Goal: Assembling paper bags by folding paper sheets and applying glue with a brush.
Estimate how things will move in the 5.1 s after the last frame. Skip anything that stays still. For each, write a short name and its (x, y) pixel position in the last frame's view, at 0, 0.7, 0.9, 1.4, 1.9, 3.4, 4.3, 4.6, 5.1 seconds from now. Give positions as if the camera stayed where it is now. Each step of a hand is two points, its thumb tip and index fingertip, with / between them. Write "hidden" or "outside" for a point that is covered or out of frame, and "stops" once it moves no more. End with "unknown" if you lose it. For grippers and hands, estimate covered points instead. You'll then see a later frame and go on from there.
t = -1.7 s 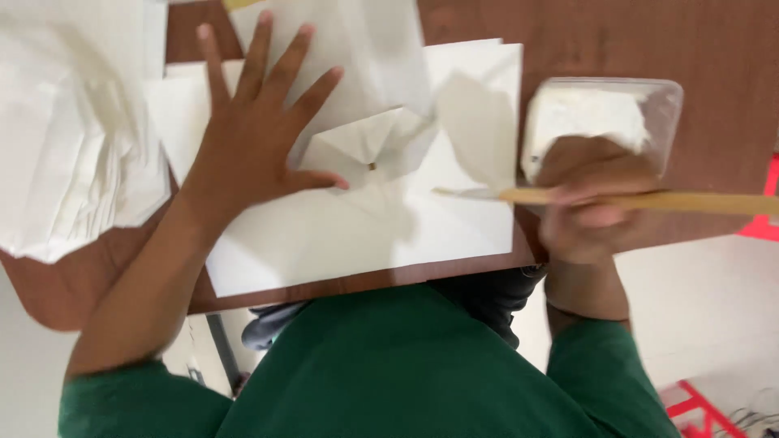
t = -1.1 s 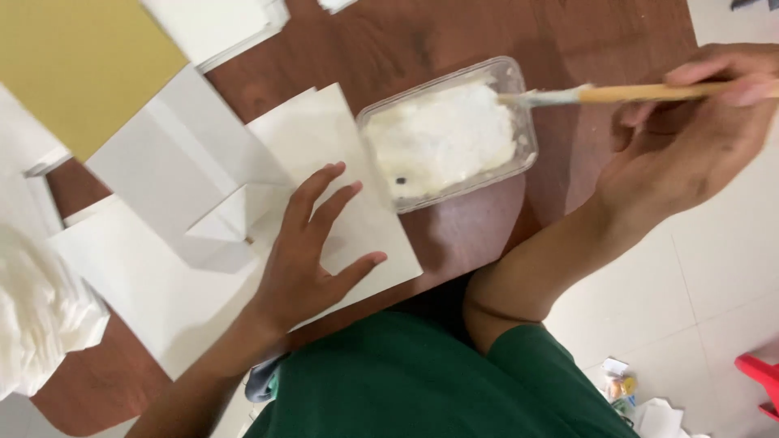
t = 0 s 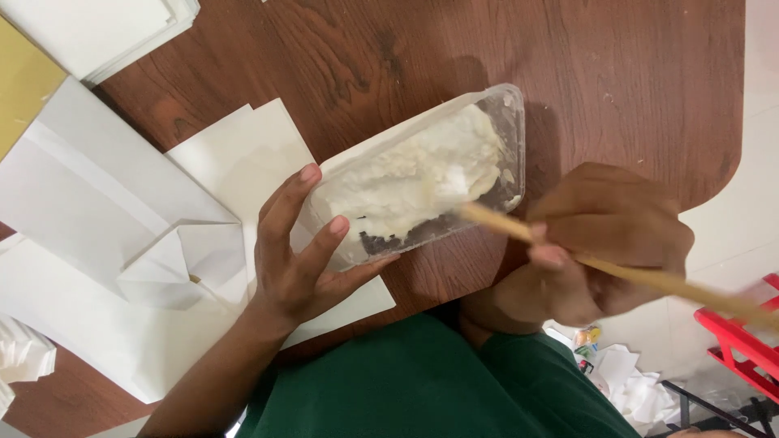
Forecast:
wooden glue brush: (639, 276) (648, 243) (640, 234) (662, 243) (646, 230) (649, 221) (646, 207) (536, 239) (308, 380)
clear plastic glue tub: (414, 179) (414, 173) (414, 172) (414, 175) (417, 180) (415, 175) (396, 193) stops
left hand: (394, 248)/(340, 222) (393, 244)/(340, 206) (395, 244)/(342, 206) (396, 240)/(345, 204) (395, 243)/(345, 207) (397, 244)/(345, 201) (265, 429)/(243, 371) (108, 360)/(110, 355) (152, 312)/(151, 270)
right hand: (537, 236)/(542, 233) (576, 220)/(561, 221) (598, 222)/(573, 210) (656, 233)/(642, 210) (558, 214)/(540, 203) (592, 214)/(559, 199) (712, 227)/(664, 198) (596, 260)/(555, 237) (255, 371)/(269, 346)

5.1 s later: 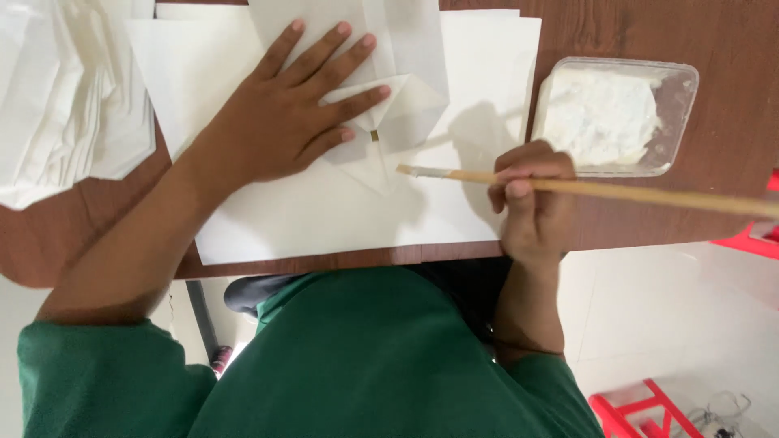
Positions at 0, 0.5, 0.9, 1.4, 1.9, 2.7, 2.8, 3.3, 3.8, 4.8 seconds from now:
wooden glue brush: (590, 190) (513, 263) (534, 249) (548, 254) (551, 245) (552, 249) (553, 257) (546, 260) (541, 241) (548, 205)
right hand: (519, 182)/(507, 178) (461, 233)/(461, 221) (474, 220)/(472, 208) (474, 221)/(471, 215) (484, 221)/(477, 213) (470, 225)/(467, 218) (484, 235)/(475, 225) (457, 223)/(455, 223) (458, 210)/(454, 208) (445, 193)/(445, 203)

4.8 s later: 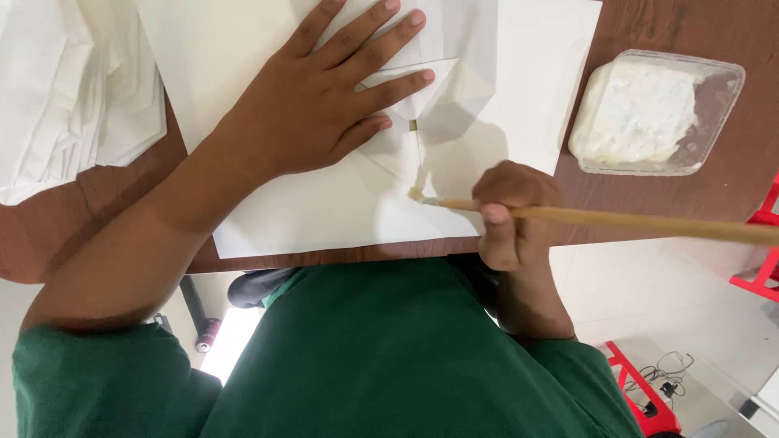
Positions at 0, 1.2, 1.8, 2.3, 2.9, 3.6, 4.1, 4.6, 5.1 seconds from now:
wooden glue brush: (602, 220) (583, 268) (598, 256) (603, 237) (590, 235) (615, 231) (577, 259) (555, 208) (646, 150)
left hand: (397, 114)/(429, 71) (395, 112)/(431, 69) (395, 111)/(430, 69) (393, 106)/(433, 70) (393, 106)/(429, 60) (401, 124)/(428, 67) (489, 264)/(520, 248) (535, 190)/(545, 201) (632, 118)/(635, 138)
right hand: (494, 201)/(484, 206) (511, 210)/(497, 208) (521, 231)/(506, 218) (543, 220)/(513, 203) (495, 195)/(483, 196) (548, 217)/(529, 207) (532, 262)/(533, 251) (666, 230)/(654, 236) (771, 160)/(767, 165)

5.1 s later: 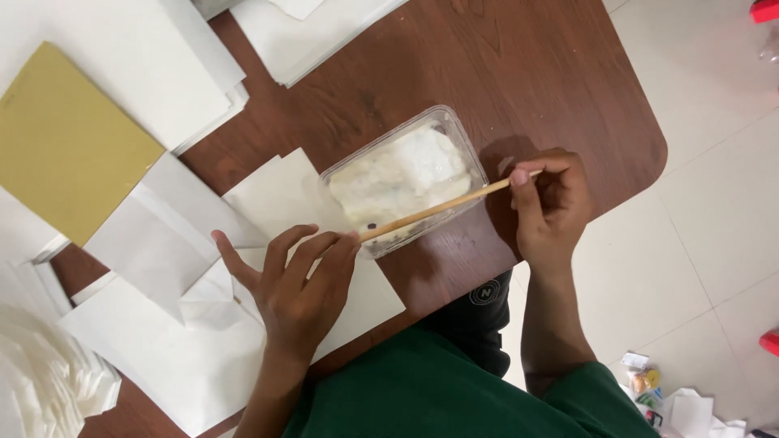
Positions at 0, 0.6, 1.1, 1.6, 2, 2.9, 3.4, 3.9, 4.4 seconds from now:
wooden glue brush: (420, 215) (416, 208) (420, 200) (409, 197) stops
left hand: (347, 228)/(351, 246) (346, 226)/(342, 224) (320, 298)/(313, 273) (189, 332)/(186, 327) (204, 317)/(204, 313) (222, 332)/(205, 315) (227, 348)/(206, 333) (219, 337)/(207, 335) (216, 321)/(202, 324)
right hand: (517, 168)/(522, 172) (501, 160)/(507, 160) (516, 161)/(534, 145) (363, 315)/(382, 326) (253, 352)/(256, 350) (261, 327)/(263, 314) (253, 312)/(253, 308) (249, 298)/(255, 295) (245, 293)/(255, 291)

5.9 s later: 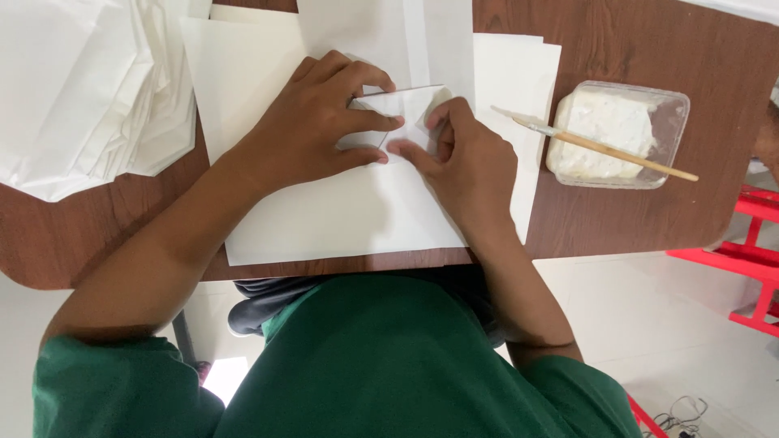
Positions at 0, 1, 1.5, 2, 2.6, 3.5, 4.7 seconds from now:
white paper bag: (386, 58) (391, 67) (379, 54) (396, 67) (230, 243) (650, 172) (454, 124)
left hand: (388, 157)/(394, 126) (402, 157)/(385, 89) (403, 152)/(389, 117) (400, 224)/(378, 160) outside/(45, 357) unknown
right hand: (394, 144)/(437, 133) (448, 162)/(491, 119) (428, 169)/(474, 117) (428, 184)/(446, 144) (403, 301)/(390, 290) (615, 235)/(609, 230) (444, 262)/(435, 274)

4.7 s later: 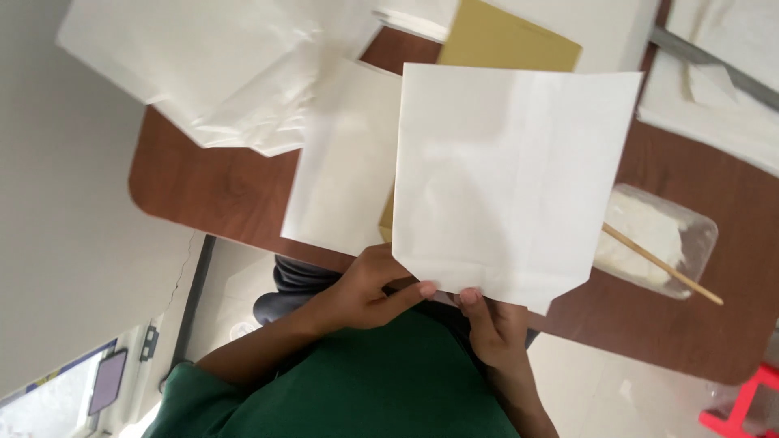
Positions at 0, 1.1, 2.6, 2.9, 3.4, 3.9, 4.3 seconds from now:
white paper bag: (505, 185) (158, 82) stops
yellow-brown cardboard template: (505, 55) (444, 119) (503, 99) (497, 104) (488, 107) stops
white paper sheet: (347, 164) (347, 164) (347, 164) (347, 164) (454, 167) (452, 179) (477, 168)
left hand: (432, 289)/(425, 298) (339, 199)/(327, 169) (313, 156)/(312, 156) (314, 154)/(311, 151) (321, 151)/(322, 153) (320, 176)/(308, 181) (387, 208)/(364, 212)
right hand: (469, 288)/(457, 301) (423, 262)/(442, 227) (478, 234)/(473, 229) stops

